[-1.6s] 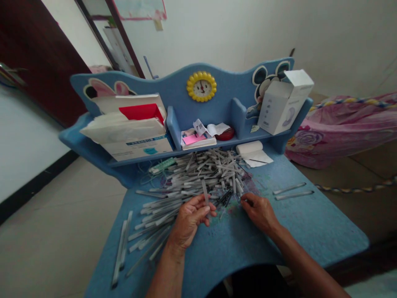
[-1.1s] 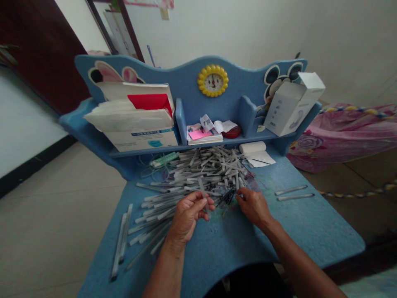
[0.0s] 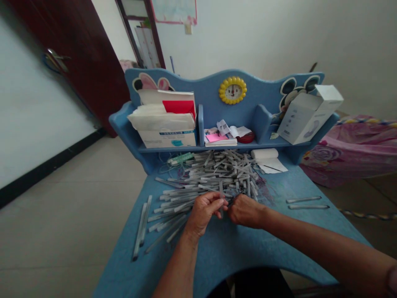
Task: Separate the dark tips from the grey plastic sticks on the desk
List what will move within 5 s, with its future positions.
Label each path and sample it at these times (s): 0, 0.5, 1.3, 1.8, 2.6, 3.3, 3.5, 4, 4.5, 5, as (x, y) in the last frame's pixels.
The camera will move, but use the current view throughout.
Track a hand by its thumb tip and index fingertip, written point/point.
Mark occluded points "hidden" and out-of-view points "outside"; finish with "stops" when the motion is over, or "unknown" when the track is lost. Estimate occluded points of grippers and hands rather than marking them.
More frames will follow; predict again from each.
grey plastic pen barrel: (221, 197) (216, 196) (216, 203) (221, 201) (225, 187) stops
thin dark pen refill: (230, 201) (229, 201) (249, 176) (238, 188) hidden hidden hidden hidden hidden hidden
left hand: (223, 201)/(224, 199) (220, 199)/(221, 198) (225, 203)/(227, 200) (228, 203)/(231, 201) (231, 186)/(233, 182) (227, 185)/(228, 182) (226, 186)/(228, 183) (226, 184)/(226, 182) (226, 185)/(228, 182) (229, 186)/(231, 185)
right hand: (234, 213)/(236, 217) (240, 202)/(239, 205) (263, 170)/(266, 169) (244, 183)/(247, 183) (253, 193)/(252, 194) (251, 193)/(252, 195) (253, 194)/(253, 198) (254, 198)/(255, 203) (246, 191)/(244, 193) (242, 184)/(243, 185)

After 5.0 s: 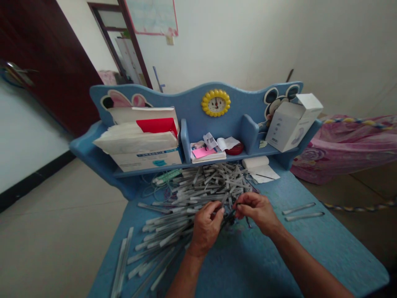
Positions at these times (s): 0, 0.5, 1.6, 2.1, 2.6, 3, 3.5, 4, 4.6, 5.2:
grey plastic pen barrel: (216, 210) (224, 211) (227, 212) (227, 212) (229, 214) stops
small dark pen tip: (235, 205) (241, 198) (240, 200) (239, 202) (240, 204) (242, 204) (244, 206) (244, 207) (244, 207) (246, 204)
left hand: (222, 210)/(225, 207) (228, 213)/(231, 210) (229, 215)/(233, 212) (230, 216)/(233, 214) (231, 218)/(235, 218) (232, 220)/(237, 220) stops
right hand: (237, 207)/(238, 207) (243, 201)/(243, 201) (244, 202)/(241, 207) (244, 202)/(241, 208) (247, 203)/(243, 210) (248, 204)/(245, 211) (248, 206)/(246, 210) (245, 207)/(253, 213) (247, 206)/(253, 212) (246, 206)/(247, 207)

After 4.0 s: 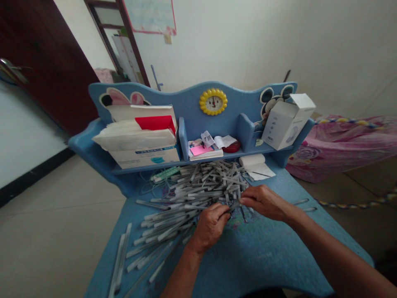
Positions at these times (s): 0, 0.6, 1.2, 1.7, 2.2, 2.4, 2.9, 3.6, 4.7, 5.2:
grey plastic pen barrel: (228, 210) (228, 210) (228, 209) (227, 210) (228, 210) (229, 208) (231, 205) (234, 208) (264, 212) (270, 211)
left hand: (229, 214)/(233, 216) (229, 215)/(233, 215) (228, 213)/(232, 216) (228, 213)/(232, 213) (228, 213)/(231, 215) (227, 212)/(229, 213) (226, 210)/(227, 211) (233, 214)/(233, 216) (236, 217)/(238, 218) (240, 195)/(236, 196)
right hand: (241, 201)/(248, 208) (243, 201)/(248, 207) (242, 201)/(242, 202) (241, 198)/(250, 209) (242, 202)/(244, 206) (241, 201)/(244, 205) (243, 196)/(250, 205) (242, 210)/(242, 214) (273, 224)/(269, 224) (277, 222)/(272, 218)

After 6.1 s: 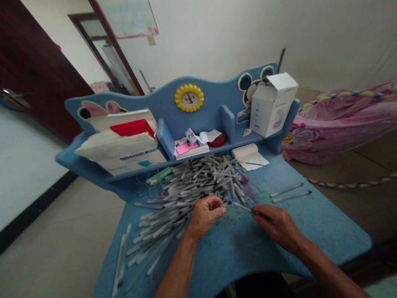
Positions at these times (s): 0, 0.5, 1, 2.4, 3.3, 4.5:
grey plastic pen barrel: (248, 210) (224, 211) (180, 205) (177, 214) (189, 219) hidden
small dark pen tip: (268, 219) (254, 217) hidden (227, 216) hidden hidden
translucent pen cap: (223, 205) (218, 208) (220, 214) (208, 208) (213, 215) hidden
left hand: (226, 211)/(224, 209) (218, 213)/(217, 211) (219, 217)/(218, 217) (206, 207)/(207, 205) (212, 213)/(211, 213) (208, 204)/(211, 201)
right hand: (256, 217)/(251, 215) (251, 218)/(247, 218) (224, 209)/(225, 208) (234, 216)/(232, 220) (233, 227)/(232, 230) unknown

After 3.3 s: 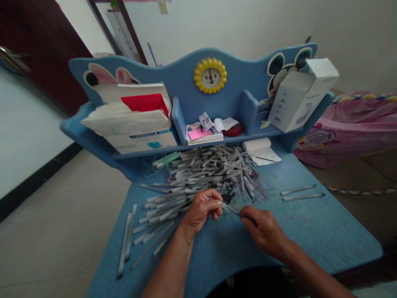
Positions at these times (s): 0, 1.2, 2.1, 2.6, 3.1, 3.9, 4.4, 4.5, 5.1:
grey plastic pen barrel: (234, 212) hidden (293, 187) stops
translucent pen cap: (223, 204) hidden (277, 190) stops
grey plastic pen barrel: hidden hidden (241, 181) (243, 200) (230, 201) (224, 201) (225, 202) (226, 202) (232, 206)
thin dark pen refill: hidden hidden hidden hidden (255, 163) (251, 177) (247, 180) (244, 183) (242, 199)
left hand: (222, 203)/(221, 203) (219, 193)/(220, 190) (217, 192)/(218, 190) (234, 211)/(242, 200) (233, 206)/(238, 198) (230, 203)/(233, 198) (231, 204)/(233, 201) (231, 204)/(234, 202) (235, 209)/(239, 206)

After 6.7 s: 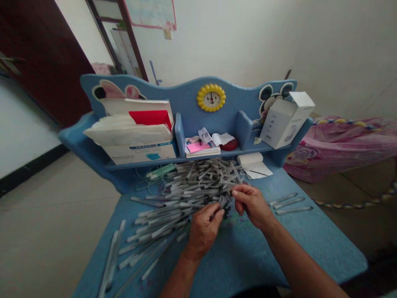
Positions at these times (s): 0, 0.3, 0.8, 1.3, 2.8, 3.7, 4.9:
grey plastic pen barrel: (218, 209) (221, 212) (222, 214) (223, 214) (223, 213) (226, 216) (221, 202)
small dark pen tip: (230, 192) (229, 197) (229, 200) (230, 200) (231, 205) (233, 211) (224, 196)
left hand: (223, 212)/(225, 210) (225, 213)/(228, 213) (227, 216)/(231, 223) (228, 219)/(229, 229) (226, 218)/(228, 222) (229, 221)/(229, 225) (220, 210)/(220, 209)
right hand: (231, 192)/(230, 195) (231, 198)/(230, 197) (231, 200)/(230, 200) (233, 206)/(228, 202) (232, 208)/(234, 210) (234, 211)/(238, 217) (226, 196)/(236, 210)

